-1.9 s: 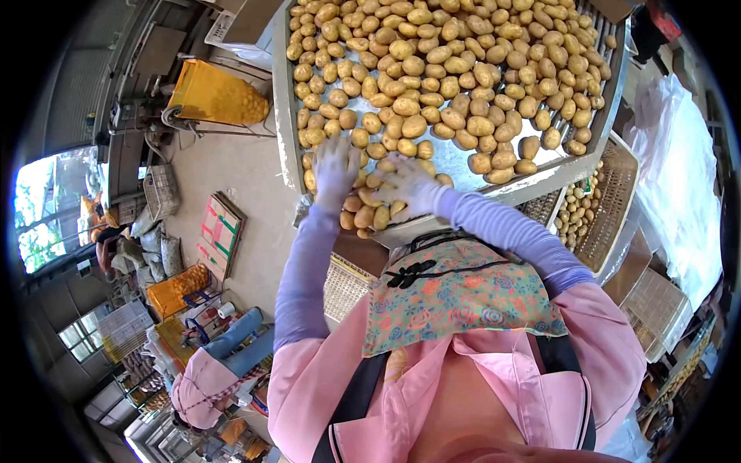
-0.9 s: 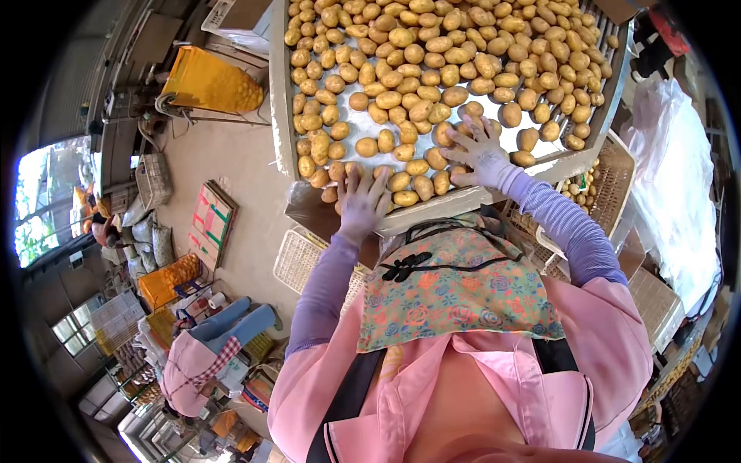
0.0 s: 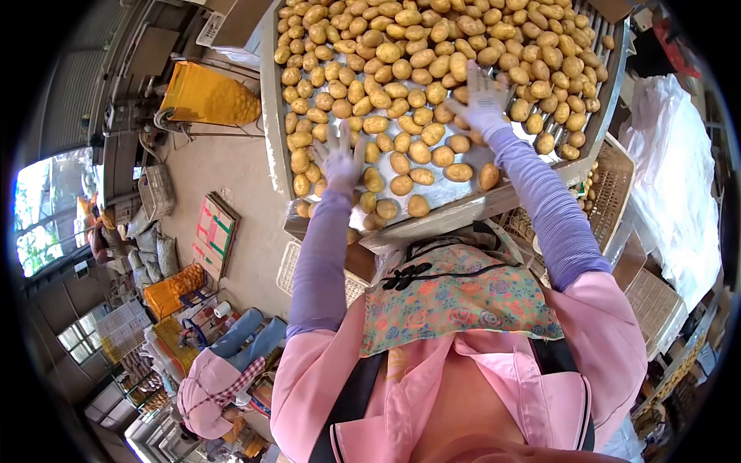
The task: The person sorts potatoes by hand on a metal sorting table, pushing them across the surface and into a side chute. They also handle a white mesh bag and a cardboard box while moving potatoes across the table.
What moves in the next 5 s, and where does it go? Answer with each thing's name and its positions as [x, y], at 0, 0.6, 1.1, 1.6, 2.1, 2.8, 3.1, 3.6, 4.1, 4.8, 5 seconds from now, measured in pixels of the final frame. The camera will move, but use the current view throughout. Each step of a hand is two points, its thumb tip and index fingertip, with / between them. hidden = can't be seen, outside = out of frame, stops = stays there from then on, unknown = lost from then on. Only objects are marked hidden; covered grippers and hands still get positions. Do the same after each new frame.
round brown potato: [489, 176] [489, 176] [489, 176] [489, 176] [452, 181] [451, 193] [451, 193] hidden hidden hidden hidden
oval yellow potato: [459, 172] [406, 196] [417, 205] [417, 205] [380, 219] hidden hidden hidden hidden hidden hidden
round golden potato: hidden hidden hidden hidden hidden [457, 188] [457, 188] [457, 188] [457, 188] [457, 188] [411, 209]
left hand: [371, 138]/[350, 117] [357, 206]/[353, 184] [376, 159]/[363, 125] [429, 159]/[424, 131] [327, 205]/[313, 182] [391, 113]/[366, 92] [404, 164]/[393, 136] [329, 193]/[317, 170] [360, 136]/[358, 119] [380, 207]/[379, 188] [341, 220]/[334, 203]
right hand: [448, 99]/[467, 61] [413, 199]/[399, 162] [516, 121]/[522, 106] [486, 116]/[490, 88] [396, 204]/[384, 185] [462, 73]/[468, 49] [444, 135]/[440, 96] [372, 221]/[358, 202] [536, 99]/[549, 76] [456, 184]/[442, 151] [424, 205]/[400, 180]

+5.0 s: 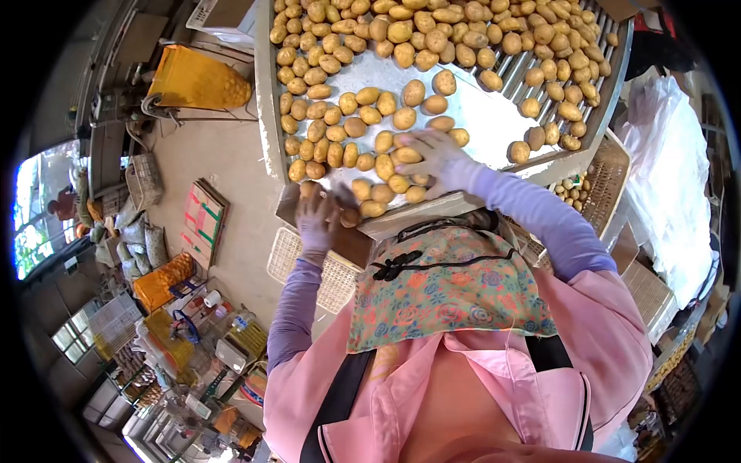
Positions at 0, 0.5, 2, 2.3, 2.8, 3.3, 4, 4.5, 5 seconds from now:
oval yellow potato: hidden hidden hidden [464, 167] [464, 167] [464, 167] [464, 167] [464, 167] [424, 188]
oval golden potato: hidden hidden hidden [474, 145] [474, 145] [474, 145] [474, 145] [474, 145] [424, 169]
left hand: [338, 205]/[331, 187] [405, 137]/[382, 111] [362, 177]/[345, 149] [370, 156]/[355, 130] [349, 156]/[341, 141] [341, 175]/[334, 159] [324, 174]/[311, 153] [354, 135]/[335, 110] [391, 181]/[383, 153]
right hand: [426, 190]/[402, 164] [430, 191]/[417, 184] [445, 157]/[428, 137] [411, 188]/[395, 171] [381, 209]/[366, 200] [410, 184]/[397, 158] [391, 201]/[369, 184] [465, 79]/[464, 53] [448, 157]/[436, 123]

